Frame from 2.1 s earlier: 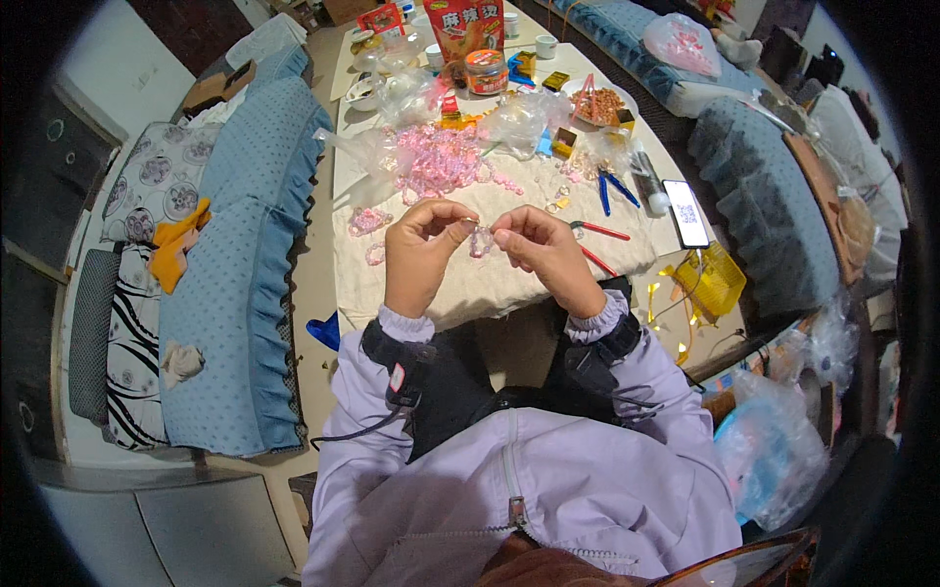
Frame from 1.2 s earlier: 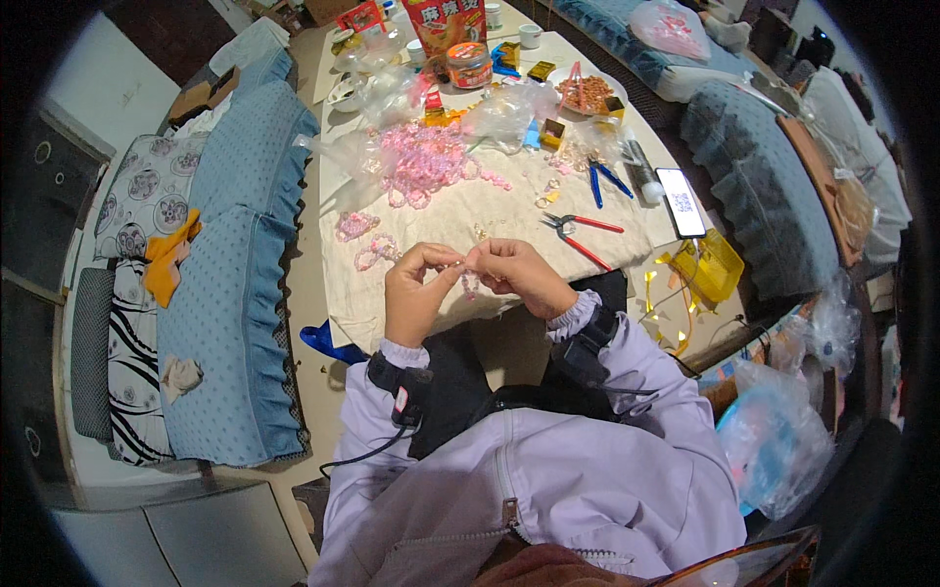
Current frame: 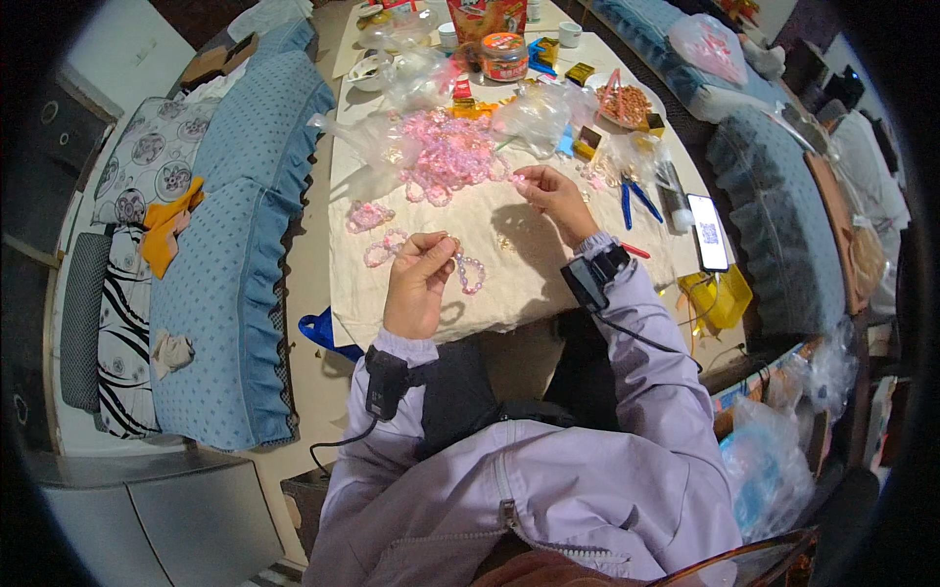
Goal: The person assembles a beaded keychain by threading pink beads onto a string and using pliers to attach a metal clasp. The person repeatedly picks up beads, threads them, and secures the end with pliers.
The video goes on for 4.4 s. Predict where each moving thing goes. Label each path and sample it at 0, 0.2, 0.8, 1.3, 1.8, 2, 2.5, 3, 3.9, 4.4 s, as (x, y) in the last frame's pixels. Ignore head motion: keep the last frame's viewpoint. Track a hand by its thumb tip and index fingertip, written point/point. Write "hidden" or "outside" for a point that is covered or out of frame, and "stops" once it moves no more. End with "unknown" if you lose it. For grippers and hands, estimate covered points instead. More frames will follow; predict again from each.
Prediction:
pink beaded loop keychain: (470, 273) (468, 267) (481, 282) (481, 281) (479, 282) (481, 286) (485, 280) (484, 283) (486, 285) (482, 269)
small pink charm: (519, 181) (522, 202) (510, 259) (497, 259) (491, 263) (492, 266) (488, 263) (493, 267) (500, 264) (492, 253)
left hand: (444, 243)/(440, 237) (447, 242)/(443, 236) (462, 250)/(456, 240) (466, 251)/(455, 240) (471, 251)/(459, 241) (472, 252)/(460, 240) (470, 253)/(456, 238) (475, 253)/(462, 246) (483, 251)/(469, 235) (473, 241)/(457, 237)
right hand: (516, 183)/(517, 180) (525, 201)/(519, 197) (510, 251)/(502, 242) (512, 250)/(507, 251) (503, 255)/(502, 256) (503, 255)/(501, 252) (495, 262)/(497, 251) (495, 251)/(496, 249) (498, 255)/(505, 239) (498, 241)/(497, 235)

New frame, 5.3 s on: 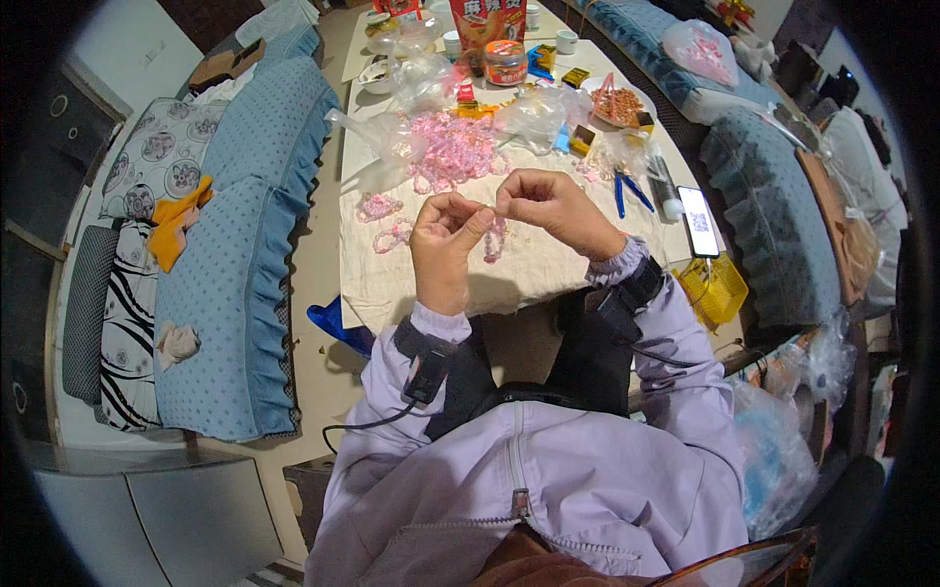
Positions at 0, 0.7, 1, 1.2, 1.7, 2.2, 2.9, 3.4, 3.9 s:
pink beaded loop keychain: (493, 244) (493, 224) (490, 233) (494, 226) (485, 240) (494, 233) (468, 252) (475, 254) (486, 253)
left hand: (488, 213)/(468, 204) (484, 201)/(480, 191) (489, 208)/(486, 192) (496, 219)/(491, 193) (480, 198)/(489, 194) (493, 201)/(489, 187) (491, 211)/(489, 207) (487, 212)/(483, 212) (491, 218)/(490, 213)
right hand: (500, 207)/(500, 210) (496, 192)/(496, 200) (494, 192)/(496, 197) (498, 191)/(499, 195) (496, 192)/(502, 196) (496, 187)/(499, 196) (496, 199)/(502, 209) (499, 211)/(503, 208) (501, 215)/(509, 210)

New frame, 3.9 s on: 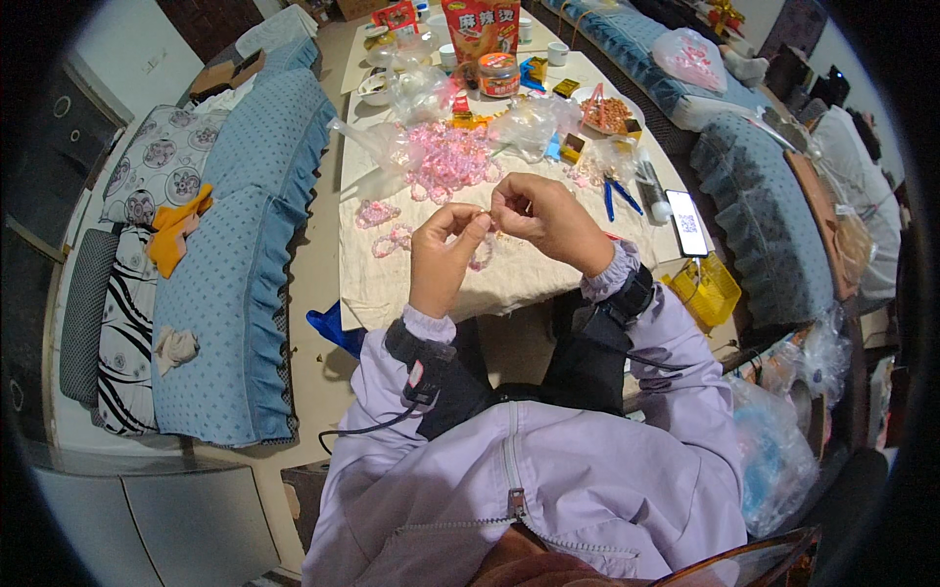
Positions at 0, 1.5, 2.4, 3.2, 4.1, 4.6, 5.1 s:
pink beaded loop keychain: (480, 252) (489, 264) (502, 293) (498, 285) (496, 287) (495, 282) (497, 279)
red-handled pliers: (605, 233) (605, 233) (605, 233) (582, 240) (549, 250) stops
left hand: (485, 219)/(484, 215) (489, 231)/(505, 234) (498, 258)/(508, 257) (489, 239)/(500, 243) (496, 254)/(507, 248) (503, 255)/(512, 250) (505, 252)/(514, 247)
right hand: (494, 216)/(502, 212) (499, 238)/(503, 218) (517, 266)/(522, 244) (588, 262)/(601, 237) (570, 276)/(548, 226) (574, 276)/(552, 228) (577, 275)/(557, 228)

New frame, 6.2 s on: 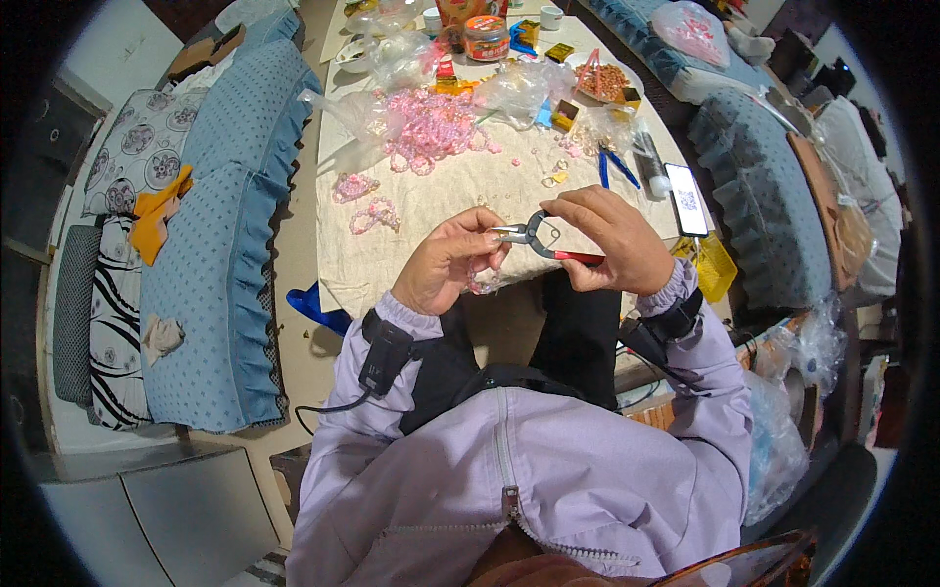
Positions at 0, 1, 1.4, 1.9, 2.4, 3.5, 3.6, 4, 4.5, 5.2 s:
pink beaded loop keychain: (483, 277) (479, 279) (479, 275) (463, 262) (473, 259) (489, 210) (492, 212) (483, 208) (474, 220) (457, 198)
red-handled pliers: (545, 235) (542, 237) (539, 235) (559, 204) (577, 225) stops
left hand: (492, 237)/(500, 233) (489, 235)/(498, 229) (489, 231)/(496, 226) (481, 223)/(488, 220) (478, 215)/(489, 219) (482, 210)/(489, 180) (485, 212)/(490, 180) (472, 185)/(471, 175) (454, 175)/(458, 166) (437, 166)/(443, 156)
right hand: (574, 261)/(550, 207) (571, 262)/(549, 214) (560, 264)/(543, 217) (569, 226)/(559, 191) (544, 220)/(541, 203) (496, 180)/(499, 174) (495, 178)/(498, 173) (487, 168)/(490, 174) (473, 211)/(483, 172) (493, 181)/(486, 163)

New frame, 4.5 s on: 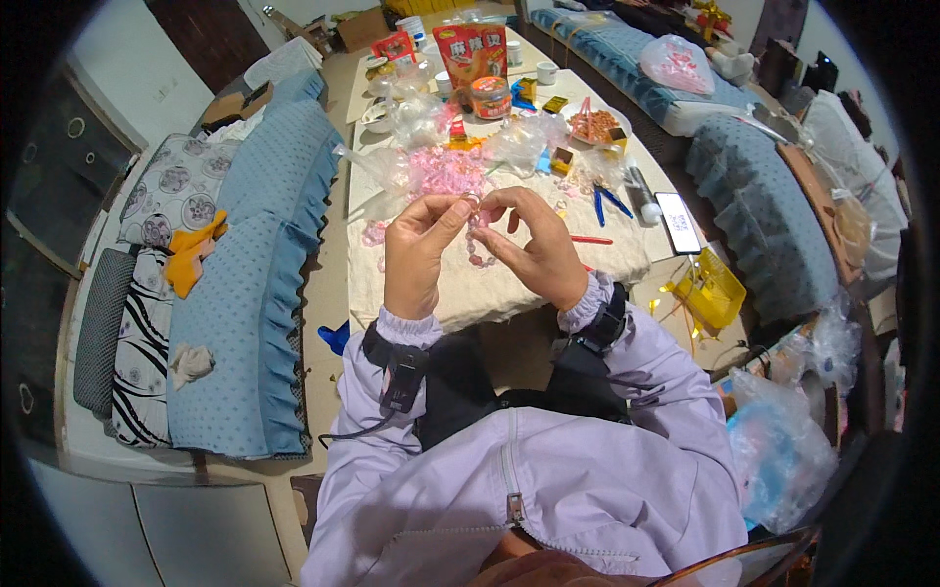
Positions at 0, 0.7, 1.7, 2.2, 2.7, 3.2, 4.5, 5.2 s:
pink beaded loop keychain: (479, 242) (464, 225) (465, 223) (471, 237) (453, 221) (475, 227) (492, 196) (499, 196)
left hand: (461, 206)/(464, 200) (447, 200)/(452, 193) (469, 225)/(471, 203) (469, 221)/(471, 199) (472, 217)/(470, 193) (484, 226)/(479, 197) (462, 232)/(455, 204) (435, 248)/(433, 231)
right hand: (478, 236)/(484, 203) (491, 209)/(486, 197) (476, 183)/(480, 168) (477, 196)/(478, 181) (477, 204)/(482, 188) (479, 202)/(489, 188) (496, 153)/(508, 154) (498, 160)/(511, 163)

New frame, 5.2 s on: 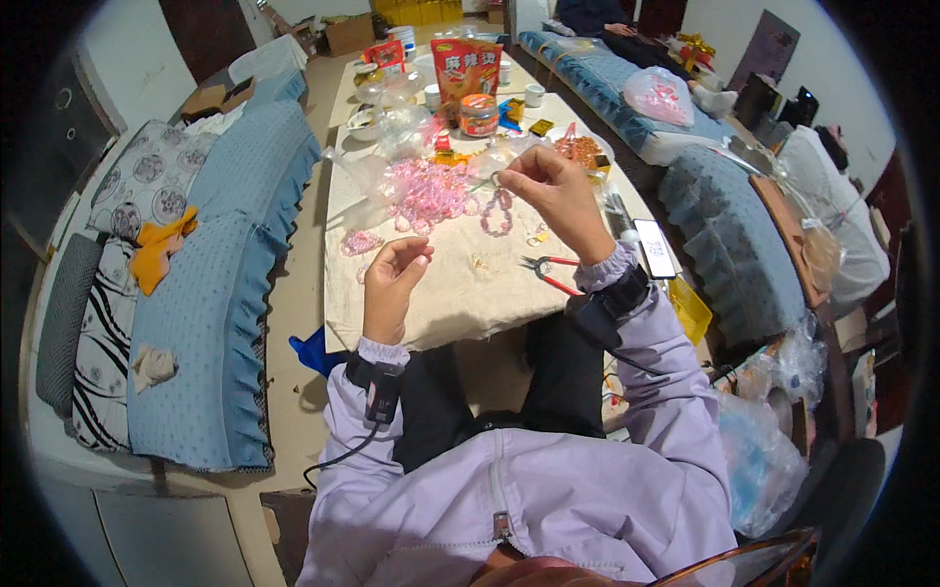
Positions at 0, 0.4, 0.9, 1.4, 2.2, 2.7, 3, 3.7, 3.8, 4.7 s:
pink beaded loop keychain: (496, 214) (485, 217) (448, 174) hidden hidden hidden hidden hidden hidden hidden
pink beaded loop keychain: (386, 265) (386, 265) (386, 265) (388, 266) (401, 245) (471, 278) (476, 290) (465, 329) (467, 321) (454, 293)
left hand: (423, 262)/(422, 244) (395, 291)/(393, 280) (388, 299)/(383, 288) (383, 283)/(378, 263) (386, 244)/(394, 248) (453, 278)/(460, 281) (468, 315)/(464, 294) (470, 308)/(470, 309) (471, 303)/(471, 305) (450, 276)/(451, 281)
right hand: (500, 179)/(511, 182) (490, 189)/(500, 194) (448, 154)/(457, 154) (532, 257)/(532, 252) (526, 264)/(524, 257) (472, 254)/(460, 250) (493, 258)/(491, 254) (479, 305)/(479, 295) (479, 298)/(476, 288) (500, 260)/(502, 254)

